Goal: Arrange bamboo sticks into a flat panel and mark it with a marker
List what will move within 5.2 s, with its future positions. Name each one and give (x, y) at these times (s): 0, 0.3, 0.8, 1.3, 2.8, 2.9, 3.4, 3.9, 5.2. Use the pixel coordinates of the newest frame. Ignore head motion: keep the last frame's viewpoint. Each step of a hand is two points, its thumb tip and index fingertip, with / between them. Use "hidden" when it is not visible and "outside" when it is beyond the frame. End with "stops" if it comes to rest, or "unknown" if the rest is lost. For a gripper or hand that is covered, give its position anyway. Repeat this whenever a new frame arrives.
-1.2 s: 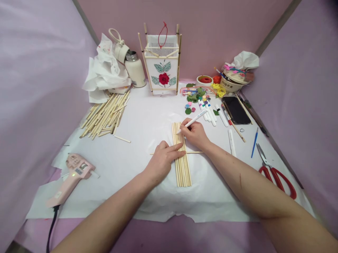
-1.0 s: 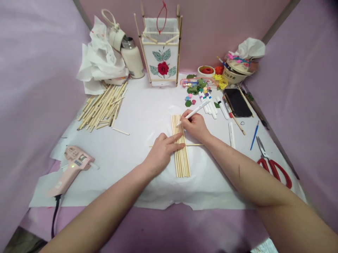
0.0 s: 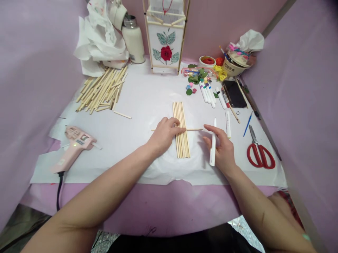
white marker pen: (213, 143) (215, 143) (202, 169) (202, 164) (215, 156) (222, 150) (238, 139) (240, 138) (238, 139)
long thin bamboo stick: (178, 130) (181, 131) (186, 161) (186, 158) (191, 148) (202, 134) (223, 122) (225, 122) (225, 124)
left hand: (177, 129)/(186, 131) (182, 134)/(189, 132) (179, 166)/(184, 164) (174, 162)/(179, 162) (178, 154)/(188, 148) (181, 144)/(194, 136) (200, 131)/(208, 111) (202, 129)/(206, 111) unknown
right hand: (206, 139)/(207, 127) (206, 141)/(209, 129) (202, 164)/(196, 163) (203, 159)/(197, 158) (216, 150)/(211, 148) (223, 142)/(221, 139) (238, 135)/(241, 130) stops

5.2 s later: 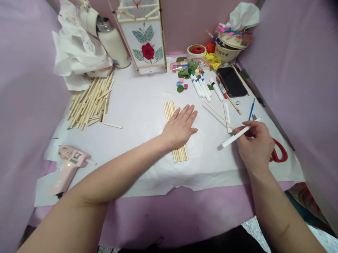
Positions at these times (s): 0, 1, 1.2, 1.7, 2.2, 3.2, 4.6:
white marker pen: (239, 134) (214, 150) (209, 155) (203, 158) stops
right hand: (239, 131)/(243, 124) (194, 151)/(195, 153) (190, 153)/(191, 156) (182, 155)/(180, 156) (181, 154)/(177, 155) (181, 153)/(179, 156) (181, 153)/(180, 155)

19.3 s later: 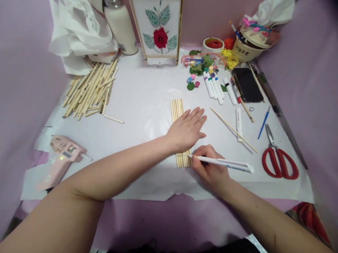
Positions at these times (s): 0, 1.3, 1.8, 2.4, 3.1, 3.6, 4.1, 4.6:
white marker pen: (221, 163) (219, 162) (224, 161) stops

